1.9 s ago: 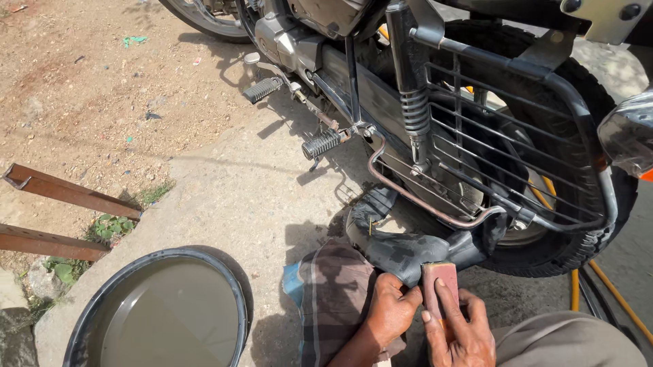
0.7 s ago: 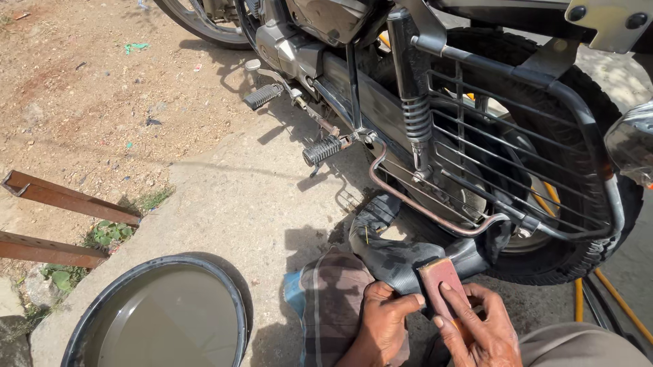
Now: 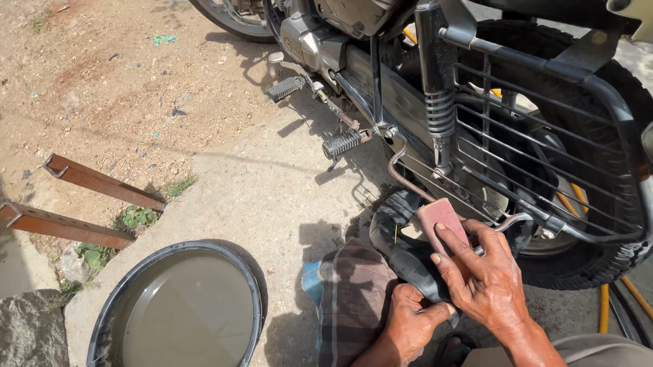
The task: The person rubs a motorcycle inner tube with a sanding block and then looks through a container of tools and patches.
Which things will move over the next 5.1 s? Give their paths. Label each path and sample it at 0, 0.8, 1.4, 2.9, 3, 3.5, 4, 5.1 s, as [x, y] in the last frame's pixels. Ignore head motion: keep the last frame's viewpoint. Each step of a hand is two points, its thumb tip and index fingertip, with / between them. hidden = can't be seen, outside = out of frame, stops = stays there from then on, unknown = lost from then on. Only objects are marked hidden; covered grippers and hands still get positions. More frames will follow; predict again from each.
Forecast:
black rubber inner tube: [406, 260] [412, 263] [416, 276] [418, 257] [428, 270] stops
reddish sanding block: [445, 227] [455, 259] [470, 240] [469, 259] [495, 238] [503, 250] [488, 279] [474, 287]
left hand: [449, 306]/[451, 295] [451, 306]/[454, 301] [448, 316]/[448, 302] [431, 274]/[439, 268] [429, 278]/[432, 263] [423, 278]/[427, 269] [427, 272]/[431, 262] [424, 284]/[437, 279]
right hand: [449, 269]/[454, 240] [454, 285]/[459, 256] [465, 280]/[472, 252] [458, 288]/[474, 259] [475, 270]/[496, 243] [474, 278]/[495, 250] [465, 297]/[485, 269] [471, 312]/[486, 283]

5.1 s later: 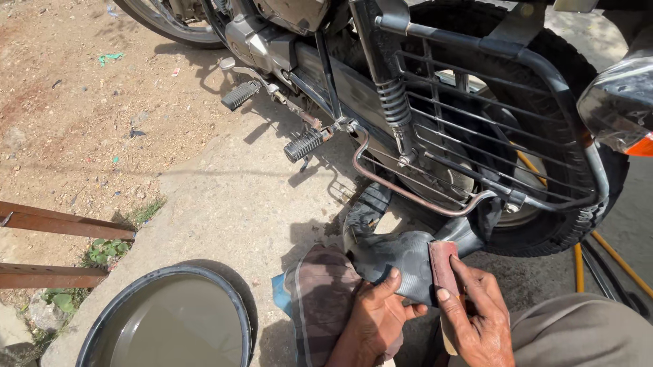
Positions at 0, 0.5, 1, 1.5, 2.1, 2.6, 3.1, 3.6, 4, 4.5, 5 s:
reddish sanding block: [445, 268] [440, 277] [440, 289] [450, 285] [448, 226] [447, 275] [440, 278] [444, 263] [448, 278] [445, 260] [431, 232]
left hand: [396, 272]/[409, 265] [414, 290]/[410, 276] [422, 293]/[420, 273] [426, 289]/[423, 277] [423, 293]/[420, 272] [419, 285]/[413, 267] [424, 289]/[422, 267] [425, 282]/[423, 266] [428, 285]/[425, 265] [430, 289]/[429, 271] [435, 294]/[436, 290]
right hand: [444, 294]/[456, 262] [433, 311]/[446, 277] [438, 305]/[453, 275] [436, 298]/[449, 267] [447, 261]/[459, 231] [447, 309]/[456, 277] [438, 301]/[446, 268] [435, 281]/[443, 250] [438, 294]/[447, 262] [441, 283]/[449, 253] [435, 270]/[442, 238]

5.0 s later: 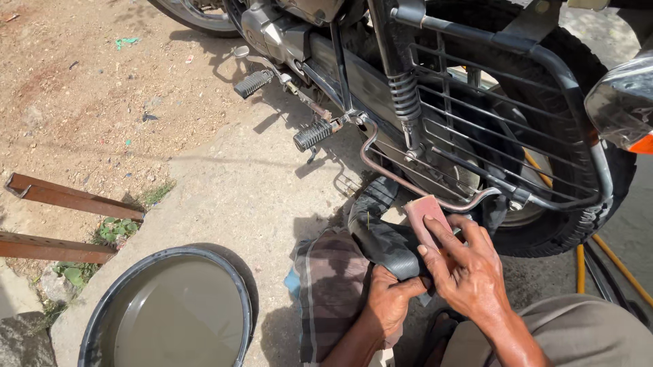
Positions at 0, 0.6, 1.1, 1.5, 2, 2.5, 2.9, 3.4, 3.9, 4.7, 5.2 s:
black rubber inner tube: [390, 246] [401, 255] [403, 251] [406, 266] [405, 254] [402, 240] [405, 234] [401, 270] [418, 279] [418, 268] [414, 274]
reddish sanding block: [430, 224] [461, 230] [467, 247] [472, 233] [464, 261] [448, 270] [470, 217] [466, 271] [486, 310] [468, 316] [471, 308]
left hand: [432, 285]/[433, 281] [423, 282]/[417, 257] [425, 278]/[422, 257] [431, 290]/[425, 271] [431, 285]/[427, 268] [429, 281]/[427, 263] [414, 263]/[415, 243] [418, 318]/[421, 283] [444, 335]/[442, 305] [447, 327]/[443, 304] [448, 325]/[452, 307]
right hand: [432, 261]/[440, 230] [443, 263]/[456, 233] [449, 274]/[462, 245] [457, 259]/[471, 230] [450, 283]/[463, 254] [445, 293]/[458, 263] [469, 235]/[484, 206] [478, 293]/[480, 262] [486, 339]/[498, 301] [465, 338]/[473, 299] [466, 331]/[475, 295]

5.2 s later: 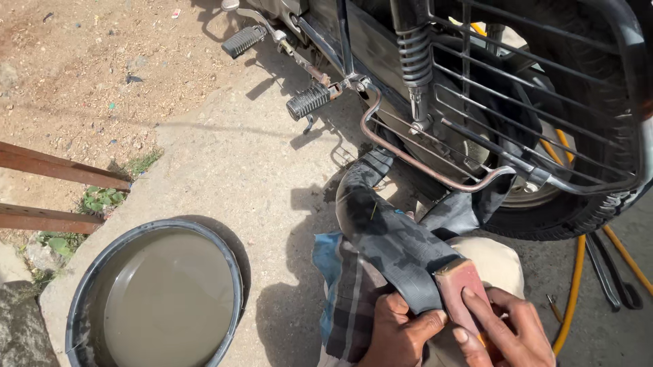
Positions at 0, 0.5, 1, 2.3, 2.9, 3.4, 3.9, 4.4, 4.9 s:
black rubber inner tube: [404, 255] [392, 244] [392, 254] [394, 258] [405, 241] [405, 247] [399, 244] [390, 243] [378, 249]
reddish sanding block: [462, 294] [442, 253] [443, 232] [458, 243] [464, 292] [461, 297] [458, 253] [446, 245] [420, 239]
left hand: [436, 310]/[442, 291] [435, 313]/[444, 304] [432, 314]/[428, 297] [432, 311]/[436, 297] [437, 301]/[440, 290] [434, 297]/[438, 292] [432, 298]/[432, 300] [433, 299]/[434, 301] [428, 304]/[431, 292]
right hand: [454, 316]/[467, 281] [448, 293]/[459, 260] [448, 285]/[459, 252] [457, 293]/[472, 256] [458, 315]/[472, 283] [450, 312]/[463, 276] [448, 285]/[459, 252] [442, 282]/[454, 250] [430, 283]/[435, 248]

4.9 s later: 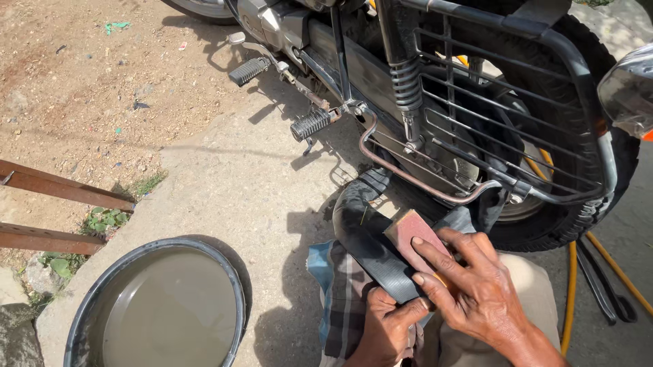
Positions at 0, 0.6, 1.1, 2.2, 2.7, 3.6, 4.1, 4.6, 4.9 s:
black rubber inner tube: [380, 255] [398, 263] [404, 255] [395, 258] [403, 256] [405, 251] [416, 246] [405, 252] [405, 262]
reddish sanding block: [417, 243] [466, 248] [474, 269] [459, 274] [479, 263] [467, 286] [464, 299] [451, 279] [474, 288]
left hand: [428, 306]/[431, 294] [427, 303]/[427, 287] [432, 298]/[432, 287] [425, 299]/[425, 285] [431, 297]/[429, 280] [431, 296]/[433, 283] [438, 297]/[442, 289] [431, 299]/[436, 291] [433, 304]/[434, 294]
right hand: [429, 284]/[432, 250] [457, 287]/[465, 252] [464, 301]/[472, 267] [459, 314]/[469, 284] [463, 292]/[475, 261] [463, 303]/[479, 272] [454, 311]/[467, 278] [446, 302]/[454, 270] [455, 310]/[469, 278]

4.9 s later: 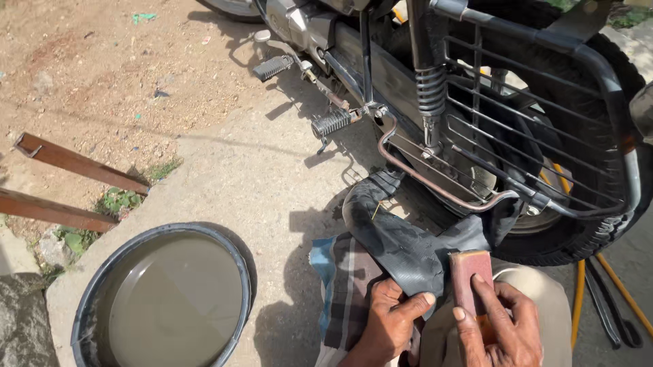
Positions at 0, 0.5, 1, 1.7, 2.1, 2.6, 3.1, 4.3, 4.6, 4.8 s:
black rubber inner tube: [406, 253] [412, 235] [414, 243] [397, 238] [392, 239] [391, 239] [403, 253] [393, 232] [412, 234] [395, 237]
reddish sanding block: [471, 282] [451, 284] [485, 272] [450, 260] [438, 206] [443, 212] [476, 247] [444, 223] [457, 286] [451, 219]
left hand: [429, 295]/[431, 286] [430, 292]/[434, 282] [429, 283]/[428, 265] [424, 276]/[411, 252] [428, 282]/[418, 263] [427, 282]/[417, 258] [429, 285]/[418, 261] [428, 282]/[424, 264] [431, 278]/[424, 259] [429, 281]/[422, 264]
right hand: [451, 302]/[468, 273] [448, 303]/[464, 275] [475, 290]/[494, 263] [449, 297]/[462, 267] [438, 256]/[448, 225] [443, 257]/[456, 225] [456, 277]/[473, 249] [439, 261]/[451, 232] [441, 297]/[455, 269] [443, 258]/[458, 230]

